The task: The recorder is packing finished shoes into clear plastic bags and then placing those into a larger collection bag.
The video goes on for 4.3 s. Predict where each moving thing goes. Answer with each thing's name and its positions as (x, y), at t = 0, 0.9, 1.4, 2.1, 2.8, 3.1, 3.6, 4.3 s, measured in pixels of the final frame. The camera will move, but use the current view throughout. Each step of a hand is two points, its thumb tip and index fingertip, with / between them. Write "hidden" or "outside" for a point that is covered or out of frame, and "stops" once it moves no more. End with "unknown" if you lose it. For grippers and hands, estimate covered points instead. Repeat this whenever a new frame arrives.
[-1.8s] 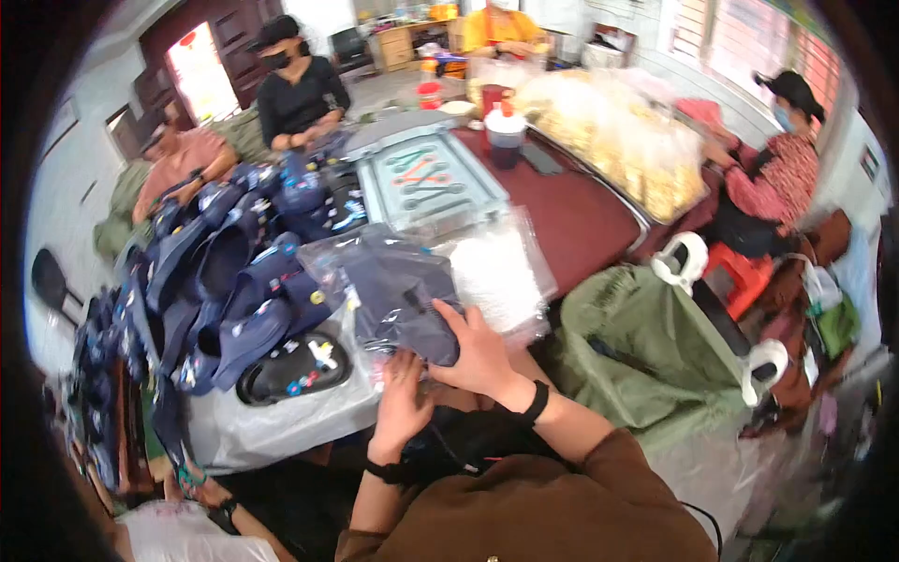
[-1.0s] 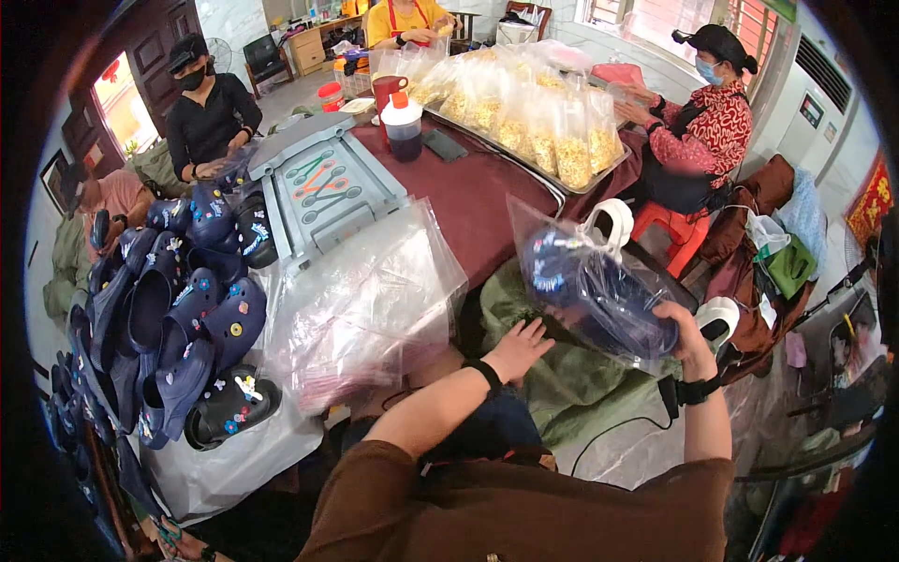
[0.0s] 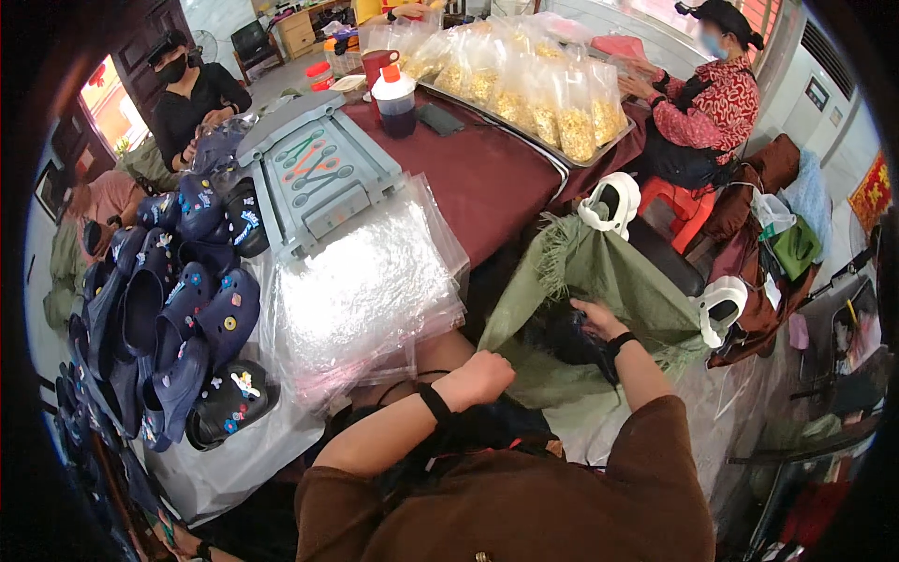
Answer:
bagged pair of navy clogs: (579, 340) (565, 326) (553, 341) stops
left hand: (494, 383)/(493, 383) (503, 370)/(509, 353) (351, 403)/(347, 385) (356, 373)/(340, 339) (333, 362)/(328, 340) (364, 345)/(339, 314) (391, 353)/(352, 306) (336, 349)/(347, 329)
right hand: (572, 301)/(586, 300) (560, 305)/(571, 300) (410, 332)/(395, 316) (430, 314)/(431, 275) (445, 274)/(447, 266) (441, 250)/(440, 246) (425, 291)/(425, 285) (422, 327)/(422, 298)

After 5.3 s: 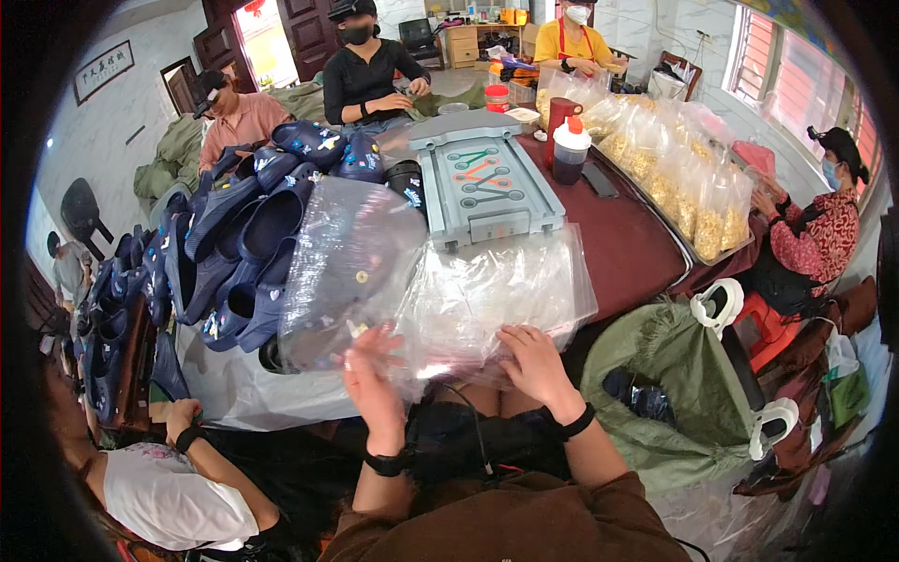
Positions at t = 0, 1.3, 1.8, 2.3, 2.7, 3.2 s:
clear plastic bag: (351, 281) (475, 305) (465, 301) (473, 300) (487, 284) (473, 294)
left hand: (352, 346)/(376, 327) (463, 378)/(477, 380) (488, 375)/(486, 320) (497, 383)/(494, 325) (509, 361)/(494, 316) (513, 354)/(512, 321)
right hand: (504, 364)/(502, 333) (527, 312)/(534, 285) (520, 315)/(527, 289) (507, 299)/(519, 257) (342, 338)/(327, 322) (290, 337)/(269, 334)

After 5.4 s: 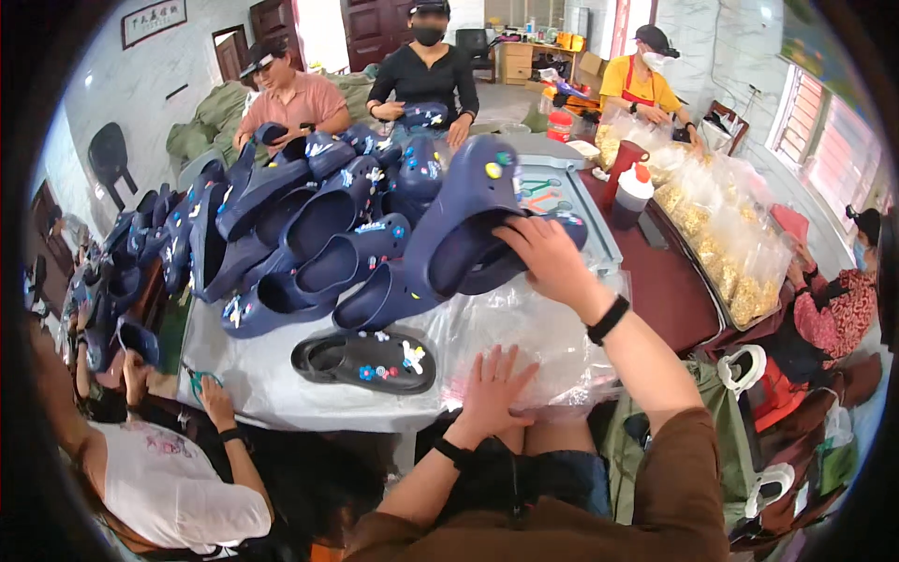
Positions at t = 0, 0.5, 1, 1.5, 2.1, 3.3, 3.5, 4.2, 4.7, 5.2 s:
clear plastic bag: (527, 344) (527, 344) (527, 344) (527, 344) (527, 344) (527, 344) (525, 334) (474, 292) (495, 302) (491, 296)
black clog with blue lettering charm: (461, 211) (461, 211) (462, 212) (454, 172) (514, 272) (640, 356) (606, 402) (594, 404) (596, 410) (596, 402)
navy clog with yellow and white charms: (461, 215) (534, 172) (512, 188) stops
navy clog with charms: (531, 246) (590, 196) (574, 204) stops
left hand: (528, 419)/(535, 362) (533, 428)/(541, 372) (533, 435)/(542, 379) (532, 430)/(541, 377) (536, 432)/(534, 367) (526, 420)/(541, 386) (523, 404)/(533, 383) (527, 366)/(534, 340) (530, 367)/(542, 337) (534, 355)/(540, 331)
right hand: (530, 258)/(500, 228) (572, 199)/(558, 178) (461, 177)/(455, 168) (470, 176)/(471, 159) (558, 242)/(555, 255) (711, 415)/(691, 398) (697, 441)/(676, 426) (650, 431)/(645, 425) (677, 434)/(659, 427) (646, 437)/(643, 432)

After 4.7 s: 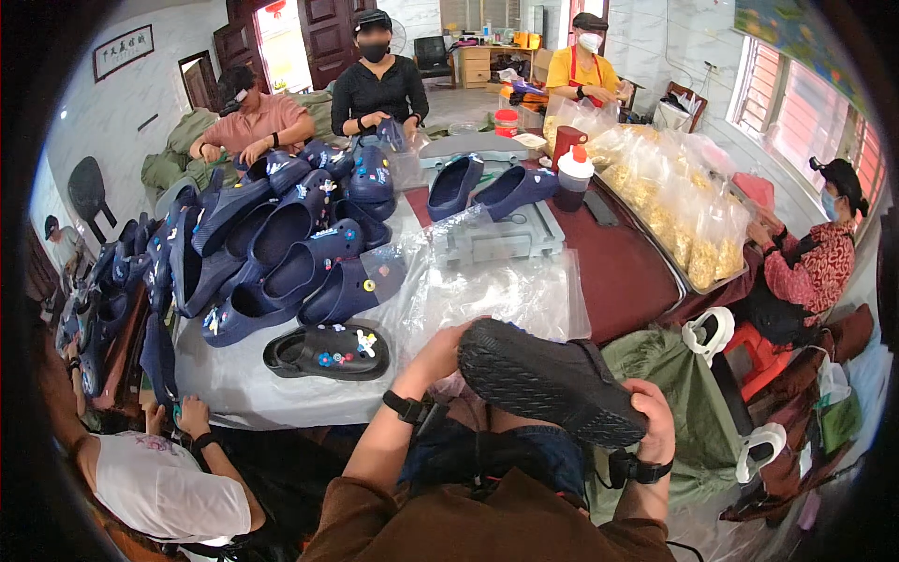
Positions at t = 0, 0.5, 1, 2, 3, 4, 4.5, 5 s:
clear plastic bag: (442, 288) (434, 281) (427, 249) (489, 290) (482, 306) (481, 303) (482, 300) (470, 299)
black clog with blue lettering charm: (551, 382) (550, 375) (529, 357) (510, 310) (524, 309) (527, 301) (525, 299) (514, 297)
black clog with flower charms: (326, 353) (326, 353) (326, 353) (326, 353) (326, 353) (349, 347) (426, 405) (450, 374)
left hand: (480, 345)/(489, 316) (477, 331)/(482, 308) (502, 333)/(508, 303) (506, 392)/(500, 331) (434, 367)/(432, 337) (333, 397)/(312, 373) (410, 430)/(406, 407) (451, 377)/(453, 363)
right hand: (632, 397)/(615, 392) (601, 403)/(599, 398) (565, 400)/(561, 396) (521, 368)/(518, 357) (508, 354)/(530, 331) (505, 352)/(525, 328) (500, 344)/(518, 326) (501, 345)/(520, 328)

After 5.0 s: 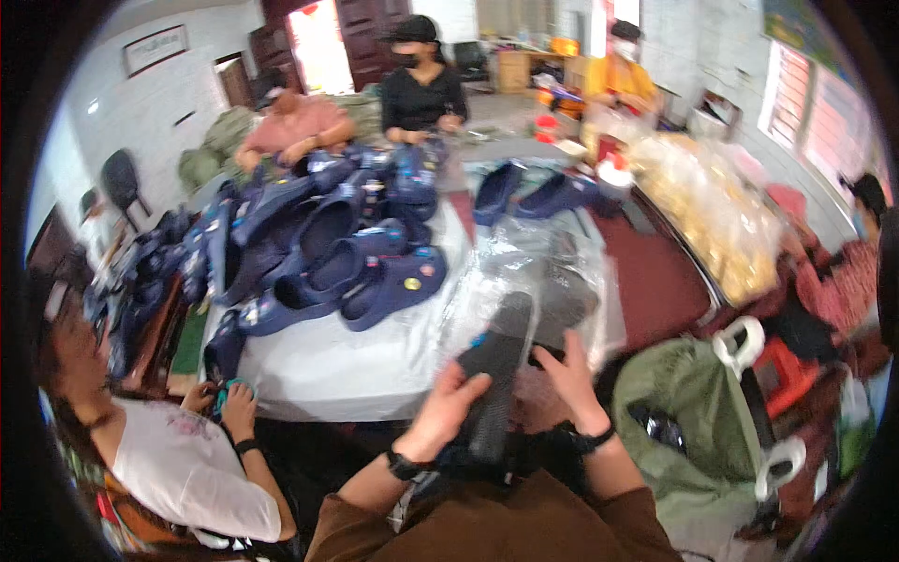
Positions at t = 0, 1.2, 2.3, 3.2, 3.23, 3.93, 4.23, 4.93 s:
clear plastic bag: (517, 302) (535, 300) (544, 304) (539, 310) stops
black clog with flower charms: (494, 372) (526, 343) (528, 344) (519, 317) stops
left hand: (496, 375)/(499, 362) (507, 361)/(493, 368) (487, 348)/(491, 323) (485, 386)/(490, 359) (485, 388)/(489, 360) (509, 406)/(491, 361) (507, 384)/(478, 346) (513, 379)/(506, 348)
right hand: (546, 348)/(566, 333) (521, 436)/(509, 384) (517, 427)/(518, 372) (529, 386)/(535, 341) (529, 386)/(534, 341) (524, 389)/(536, 345) (532, 388)/(536, 345) (537, 384)/(567, 335)

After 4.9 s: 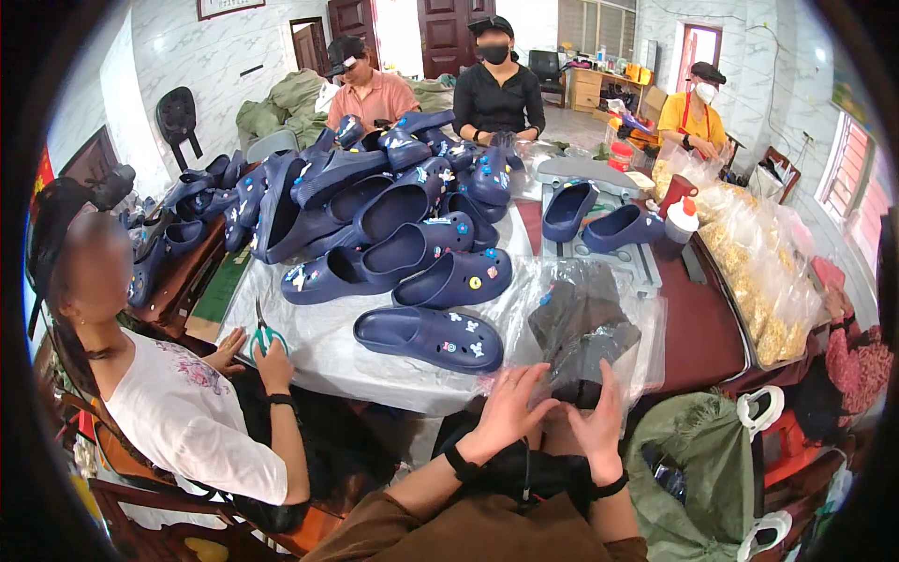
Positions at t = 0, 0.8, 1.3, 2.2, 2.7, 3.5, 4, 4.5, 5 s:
clear plastic bag: (579, 330) (575, 330) (573, 326) (577, 333) (575, 336) (585, 338) (589, 343) (711, 450) (686, 510)
black clog with blue lettering charm: (601, 326) (601, 327) (598, 323) (599, 335) (597, 338) (608, 345) (604, 340) (726, 443) (695, 507)
black clog with flower charms: (562, 337) (558, 334) (556, 331) (555, 332) (553, 333) (565, 334) (569, 347) (697, 459) (675, 516)
left hand: (547, 397)/(547, 367) (555, 399)/(556, 373) (547, 398)/(548, 378) (554, 405)/(521, 350) (548, 406)/(520, 355) (554, 421)/(580, 385) (561, 440)/(583, 415) (530, 405)/(539, 400) (551, 426)/(562, 424)
right hand: (566, 406)/(605, 363) (563, 405)/(596, 364) (555, 401)/(588, 360) (596, 394)/(616, 360) (618, 399)/(634, 368) (553, 416)/(605, 373) (612, 388)/(621, 379) (747, 467)/(745, 465) (716, 503)/(714, 508)

